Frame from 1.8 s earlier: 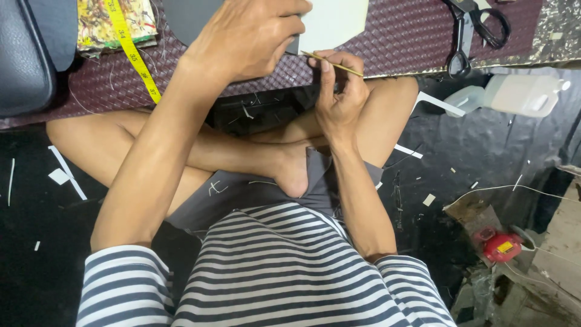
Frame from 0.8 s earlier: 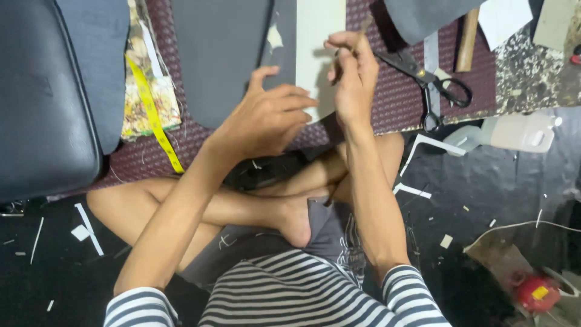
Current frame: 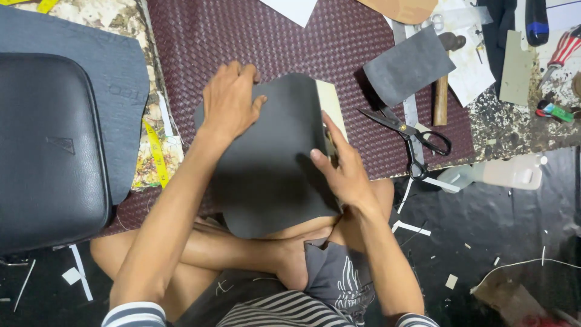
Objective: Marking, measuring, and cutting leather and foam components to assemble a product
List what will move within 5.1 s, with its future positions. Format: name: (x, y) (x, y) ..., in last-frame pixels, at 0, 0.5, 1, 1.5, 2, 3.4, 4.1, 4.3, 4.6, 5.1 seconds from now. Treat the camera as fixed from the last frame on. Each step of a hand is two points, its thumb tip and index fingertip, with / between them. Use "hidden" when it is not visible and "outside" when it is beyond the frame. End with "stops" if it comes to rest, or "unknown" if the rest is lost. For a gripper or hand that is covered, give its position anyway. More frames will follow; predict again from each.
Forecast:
thin gold marking stick: (329, 141) (302, 156) (324, 83) (321, 86) (318, 82) (309, 80) (322, 74) (339, 66) (358, 112) (344, 138)
grey leather and cream foam panel: (272, 154) (277, 159) (269, 148) (263, 134) (261, 137) (265, 128) (265, 132) (267, 138) (271, 152) (278, 173)
left hand: (259, 97)/(253, 78) (282, 112)/(276, 92) (281, 114)/(276, 89) (281, 104)/(274, 82) (283, 103)/(275, 82) (259, 99)/(264, 81) (261, 97)/(267, 77) (263, 101)/(264, 80) (259, 93)/(259, 82) (255, 133)/(237, 102)
right hand: (314, 155)/(323, 115) (286, 168)/(295, 133) (328, 70)/(306, 78) (302, 85)/(304, 80) (299, 82)/(301, 77) (290, 78)/(290, 73) (305, 66)/(303, 69) (341, 60)/(321, 70) (350, 125)/(352, 129) (336, 190)/(323, 178)

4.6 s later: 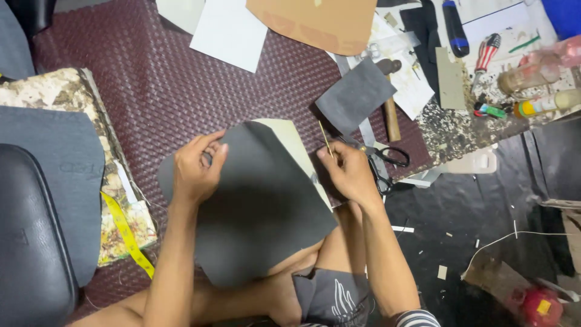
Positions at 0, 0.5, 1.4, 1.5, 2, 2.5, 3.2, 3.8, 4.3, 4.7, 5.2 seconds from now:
thin gold marking stick: (326, 140) (315, 164) stops
grey leather and cream foam panel: (250, 200) (261, 217) outside outside outside (287, 303) (294, 286) (290, 289) (287, 285) (282, 284) (282, 286)
left hand: (225, 146)/(223, 135) (230, 181)/(206, 155) outside outside outside outside outside/(339, 326) (337, 325)/(335, 320) (334, 326)/(315, 314) (321, 310)/(317, 319) (304, 299)/(302, 293)
right hand: (321, 155)/(324, 157) (321, 223)/(307, 213) outside outside/(332, 318) outside outside/(338, 323) (338, 313)/(340, 312) (338, 312)/(338, 302) (334, 311)/(331, 310) stops

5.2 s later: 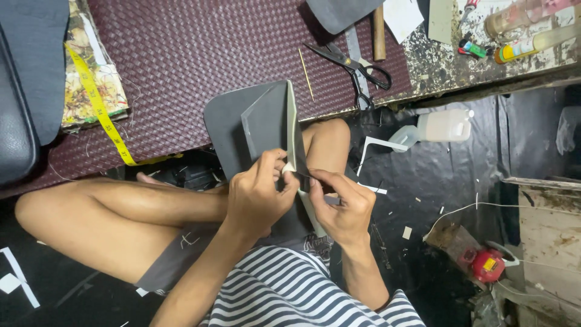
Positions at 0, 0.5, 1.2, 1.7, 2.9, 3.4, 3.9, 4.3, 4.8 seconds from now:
grey leather and cream foam panel: (263, 145) (263, 150) (269, 153) (274, 151) (281, 153) (293, 162) (295, 162) (306, 170) (301, 163)
left hand: (284, 170)/(284, 155) (283, 162)/(290, 121) (292, 164)/(300, 133) (286, 163)/(295, 127) (305, 168)/(307, 132) (297, 168)/(306, 144) (297, 171)/(309, 150) (291, 164)/(299, 149) (314, 170)/(323, 157)
right hand: (313, 177)/(311, 174) (308, 184)/(306, 183) (306, 173)/(304, 163) (321, 173)/(314, 165) (318, 175)/(314, 164) (344, 173)/(335, 165) (350, 175)/(347, 171) (375, 162)/(370, 160) (350, 168)/(353, 153)

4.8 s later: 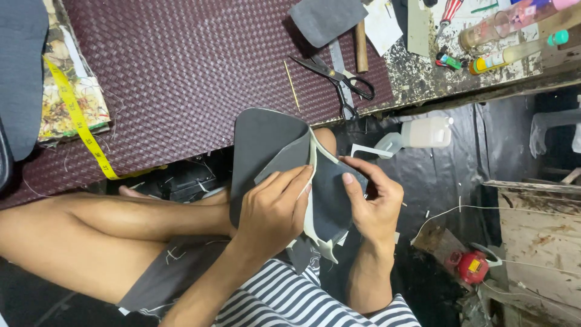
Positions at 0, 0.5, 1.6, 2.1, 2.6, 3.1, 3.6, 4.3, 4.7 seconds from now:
grey leather and cream foam panel: (295, 173) (308, 188) (315, 282) (329, 316) (310, 310) (305, 302) (295, 286) (329, 306) (323, 287)
left hand: (308, 181)/(317, 167) (320, 231)/(287, 183) (359, 286)/(333, 281) (341, 307)/(334, 311) (340, 298)/(321, 291) (337, 291)/(333, 293) (341, 292)/(303, 302) (334, 279)/(323, 276) (328, 269)/(339, 273)
right hand: (344, 176)/(346, 162) (359, 175)/(356, 164) (351, 212)/(366, 189) (366, 228)/(371, 235) (347, 230)/(361, 234) (342, 225)/(358, 233) (349, 218)/(361, 225) (350, 256)/(353, 256) (339, 210)/(346, 226)

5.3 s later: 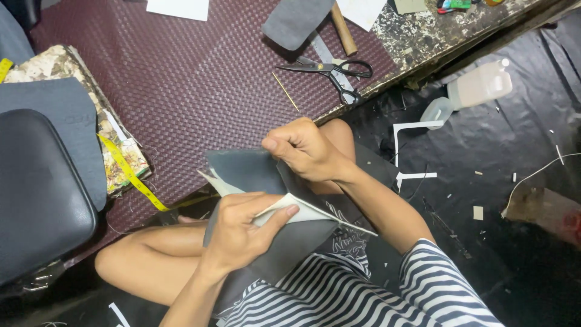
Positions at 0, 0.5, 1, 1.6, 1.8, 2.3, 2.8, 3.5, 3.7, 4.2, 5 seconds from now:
grey leather and cream foam panel: (277, 209) (276, 203) (276, 202) (280, 197) (272, 197) (213, 194) (204, 156) (187, 119) (190, 121) (213, 107) (217, 116)
left hand: (291, 212)/(293, 205) (302, 213)/(298, 209) (302, 226)/(301, 219) (306, 228)/(312, 213) (280, 202)/(283, 190) (171, 170)/(172, 162) (136, 117)/(135, 111) (140, 127)/(90, 110) (167, 140)/(96, 112) (192, 137)/(178, 121) (224, 183)/(212, 184)
right hand: (266, 144)/(292, 159) (266, 132)/(288, 152) (276, 120)/(288, 146) (283, 105)/(295, 137) (312, 97)/(285, 87) (242, 239)/(249, 187) (230, 131)/(219, 106) (201, 106)/(186, 75) (222, 106)/(220, 93) (246, 82)/(243, 66) (226, 96)/(229, 72)

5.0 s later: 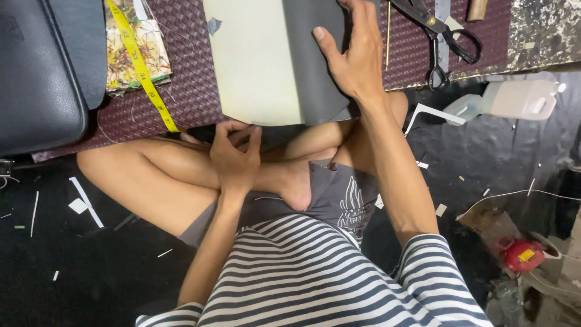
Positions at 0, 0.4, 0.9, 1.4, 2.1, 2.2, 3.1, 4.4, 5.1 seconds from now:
grey leather and cream foam panel: (290, 50) (284, 57) (291, 61) (291, 61) (293, 61) (293, 60) (296, 58) (295, 64) (297, 64)
left hand: (259, 133)/(244, 128) (248, 130)/(251, 126) (255, 133)/(251, 120) (253, 130)/(254, 123) (254, 127)/(255, 124) (252, 127)/(253, 125) (257, 127)/(260, 124) (263, 130)/(266, 129) (265, 131)/(246, 125)
right hand: (318, 30)/outside (306, 86)/(295, 68) (270, 133)/(269, 134) (265, 132)/(262, 131) (262, 133)/(259, 129) (261, 134)/(260, 132) (265, 130)/(272, 130) (271, 133)/(275, 131) (279, 134)/(280, 129)

